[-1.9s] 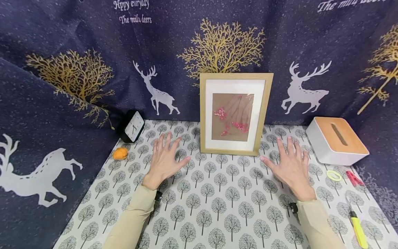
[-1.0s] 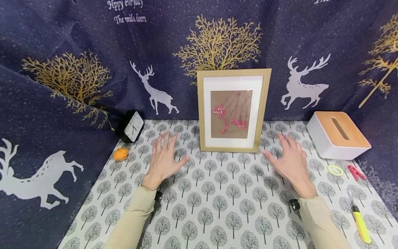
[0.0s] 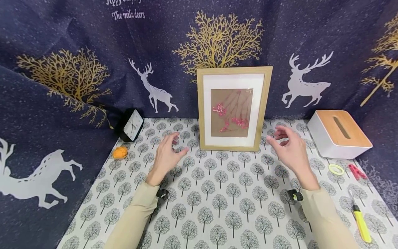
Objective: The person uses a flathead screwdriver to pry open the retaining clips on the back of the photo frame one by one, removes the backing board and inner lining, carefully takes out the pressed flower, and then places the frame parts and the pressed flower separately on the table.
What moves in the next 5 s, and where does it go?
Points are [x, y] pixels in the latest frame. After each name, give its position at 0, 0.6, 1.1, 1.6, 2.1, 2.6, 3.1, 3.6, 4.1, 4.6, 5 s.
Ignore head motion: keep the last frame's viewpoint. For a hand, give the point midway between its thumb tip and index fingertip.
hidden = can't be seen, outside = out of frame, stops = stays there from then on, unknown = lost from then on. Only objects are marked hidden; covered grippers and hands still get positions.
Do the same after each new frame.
wooden photo frame: [231, 111] [231, 111] [231, 111] [231, 111] [231, 112] [232, 112] [231, 113] [229, 114] [229, 116] [230, 119] [230, 122]
left hand: [182, 140] [185, 138] [194, 136] [199, 130] [199, 129] [200, 129] [199, 129] [197, 130] [194, 121] stops
right hand: [271, 132] [269, 123] [267, 115] [264, 114] [261, 118] [261, 119] [261, 120] [260, 120] [260, 123] [262, 124] [266, 124]

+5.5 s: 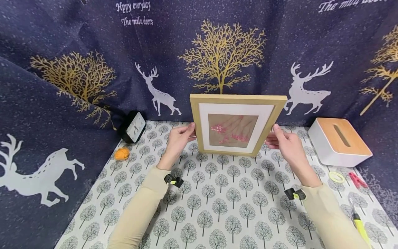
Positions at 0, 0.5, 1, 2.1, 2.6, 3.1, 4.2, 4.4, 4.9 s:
wooden photo frame: [232, 129] [233, 133] [236, 153] [227, 180] [225, 183] stops
left hand: [194, 125] [192, 130] [192, 148] [194, 175] [194, 179] [195, 181] [197, 186] [196, 183] [194, 183]
right hand: [271, 130] [274, 132] [274, 150] [261, 190] [257, 201] stops

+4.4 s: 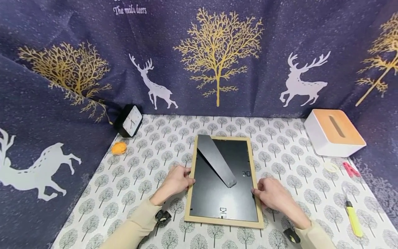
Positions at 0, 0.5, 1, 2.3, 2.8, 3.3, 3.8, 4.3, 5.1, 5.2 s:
yellow-handled flathead screwdriver: [350, 210] [350, 210] [350, 210] hidden hidden hidden [296, 184] [255, 185] [219, 203] [218, 203]
right hand: [255, 194] [255, 194] [275, 188] unknown

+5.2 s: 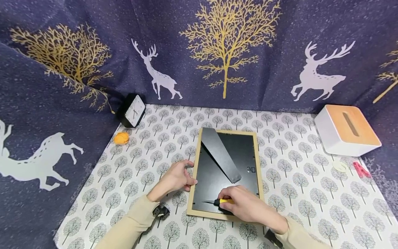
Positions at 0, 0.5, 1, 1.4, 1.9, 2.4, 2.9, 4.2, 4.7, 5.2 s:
yellow-handled flathead screwdriver: [223, 202] [216, 206] [215, 207] [215, 205] [214, 206] [213, 206] [213, 206] [218, 191] [213, 201] [213, 199]
right hand: [218, 207] [210, 212] [209, 213] [209, 211] [209, 210] [209, 209] [209, 211] [213, 194] [208, 205] [209, 202]

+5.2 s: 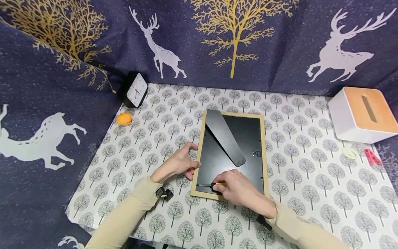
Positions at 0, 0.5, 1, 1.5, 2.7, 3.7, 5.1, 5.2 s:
yellow-handled flathead screwdriver: [218, 185] [214, 183] hidden hidden [237, 169] [227, 141] [221, 139] [220, 139]
left hand: [200, 159] [200, 158] [198, 156] [194, 156] [197, 171] [200, 149] stops
right hand: [213, 188] [211, 186] [194, 189] [190, 185] [231, 171] [224, 142] [219, 141] [218, 140]

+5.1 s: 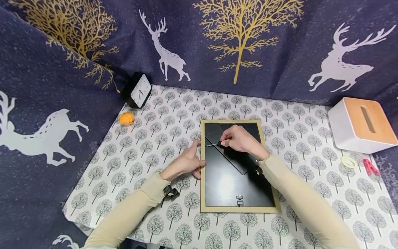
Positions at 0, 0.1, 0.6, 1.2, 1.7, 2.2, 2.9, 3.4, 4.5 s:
yellow-handled flathead screwdriver: [223, 142] [222, 142] hidden hidden [234, 142] [238, 151] [241, 150] [243, 149] [233, 151]
left hand: [204, 153] [204, 153] [205, 153] [204, 154] [203, 147] [198, 150] [194, 132] [193, 134] [184, 168]
right hand: [221, 144] [220, 143] [215, 138] [198, 140] [231, 143] [235, 150] [237, 149] [239, 148] [229, 150]

